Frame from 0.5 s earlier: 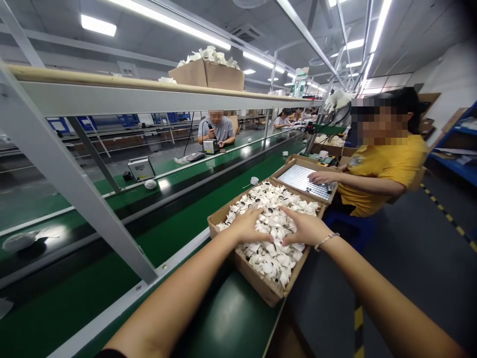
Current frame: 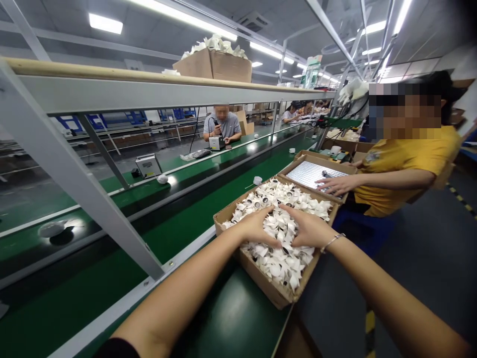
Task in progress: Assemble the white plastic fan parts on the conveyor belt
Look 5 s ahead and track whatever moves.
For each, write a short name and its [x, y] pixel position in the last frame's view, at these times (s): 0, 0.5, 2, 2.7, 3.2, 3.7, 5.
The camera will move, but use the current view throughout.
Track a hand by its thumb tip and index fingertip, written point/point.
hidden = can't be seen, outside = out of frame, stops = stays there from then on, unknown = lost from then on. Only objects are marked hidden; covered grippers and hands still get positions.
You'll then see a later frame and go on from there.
bunch of white plastic fan impellers: [280, 225] [281, 227] [185, 259] outside outside stops
left hand: [280, 250]/[275, 206] [282, 251]/[276, 206] [163, 321]/[179, 242] outside outside outside outside/[90, 348]
right hand: [294, 241]/[281, 205] [287, 240]/[277, 207] [186, 294]/[166, 250] outside outside [140, 355]/[137, 348] [149, 344]/[152, 348]

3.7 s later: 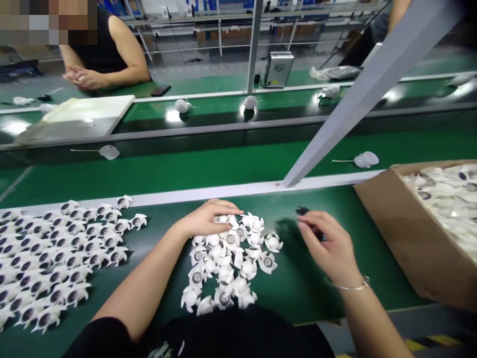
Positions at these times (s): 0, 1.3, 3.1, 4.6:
round white fan housing with wire: [365, 159] [365, 159] [323, 167] [231, 198]
left hand: [232, 227]/[244, 215] [243, 210]/[247, 196] [241, 210]/[247, 191] [242, 196]/[244, 191]
right hand: [301, 226]/[297, 221] [291, 222]/[290, 225] [323, 172]/[342, 162] [247, 208]/[244, 204]

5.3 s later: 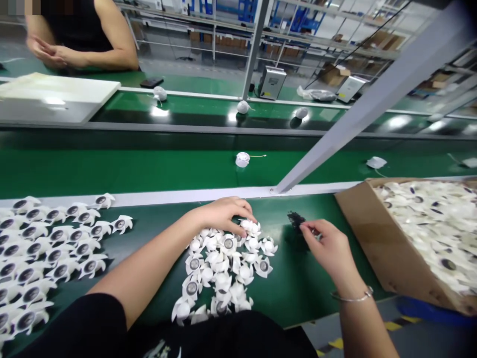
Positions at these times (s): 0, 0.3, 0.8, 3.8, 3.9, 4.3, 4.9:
white plastic fan impeller: [250, 228] [243, 216] [241, 206] [239, 204] [238, 204] [236, 205] hidden
round white fan housing with wire: [376, 162] [376, 162] [376, 162] [267, 197] [259, 198] [227, 205] [250, 161]
left hand: [247, 237]/[258, 224] [244, 227]/[249, 219] [238, 213]/[246, 198] [239, 215]/[245, 203] [240, 213]/[245, 198] [243, 202]/[243, 196] [236, 207]/[232, 199]
right hand: [303, 226]/[301, 227] [295, 238]/[291, 239] [279, 227]/[277, 231] [277, 204]/[279, 199] [271, 205]/[273, 200] [242, 211]/[238, 208] [252, 201]/[248, 187]

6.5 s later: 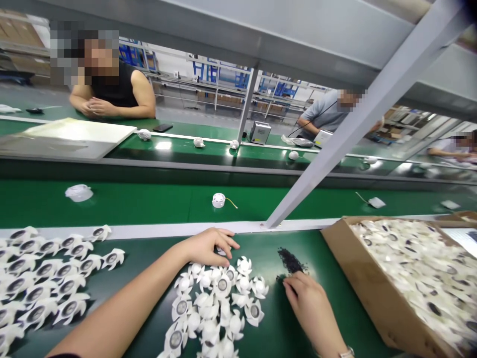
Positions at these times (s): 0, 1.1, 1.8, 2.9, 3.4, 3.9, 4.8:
white plastic fan impeller: [222, 251] [223, 240] [221, 239] [223, 242] [224, 244] [226, 240] [225, 237]
left hand: [228, 268]/[233, 262] [223, 249]/[232, 223] [221, 250]/[232, 220] [223, 251]/[232, 234] [223, 249]/[231, 238] [225, 247]/[231, 237] [227, 240]/[231, 235]
right hand: [286, 282]/[283, 284] [243, 244]/[241, 250] [226, 240]/[226, 243] [251, 245]/[243, 242] [251, 251]/[242, 249] [250, 253]/[241, 250] [243, 262]/[235, 255]

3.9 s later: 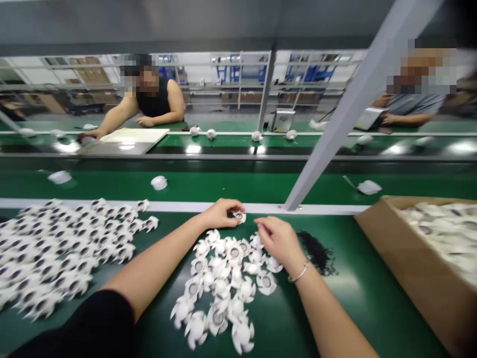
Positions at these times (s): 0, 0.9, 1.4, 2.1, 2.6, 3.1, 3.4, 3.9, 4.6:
right hand: [260, 226]/[252, 224] [254, 235]/[246, 228] [253, 236]/[246, 228] [248, 240]/[244, 235] [258, 234]/[248, 231] [254, 241]/[244, 238] [254, 240]/[244, 238] [260, 228]/[256, 226] [272, 224]/[271, 221]

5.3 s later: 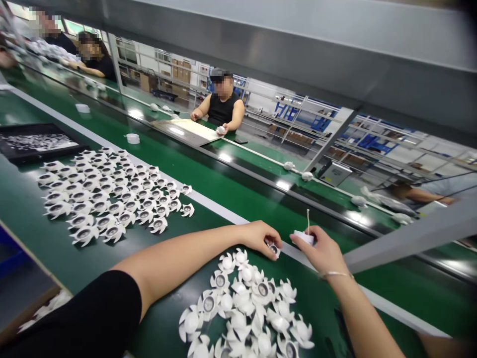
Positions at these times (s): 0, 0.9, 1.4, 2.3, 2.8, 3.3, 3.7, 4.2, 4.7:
round white fan housing with wire: [303, 239] [274, 252] [235, 181] stops
left hand: [276, 261]/[281, 250] [282, 248]/[282, 243] [287, 269]/[277, 257] [290, 260]/[286, 254] unknown
right hand: [295, 238]/[301, 236] [275, 256]/[274, 250] [310, 249]/[314, 236] [356, 346]/outside unknown

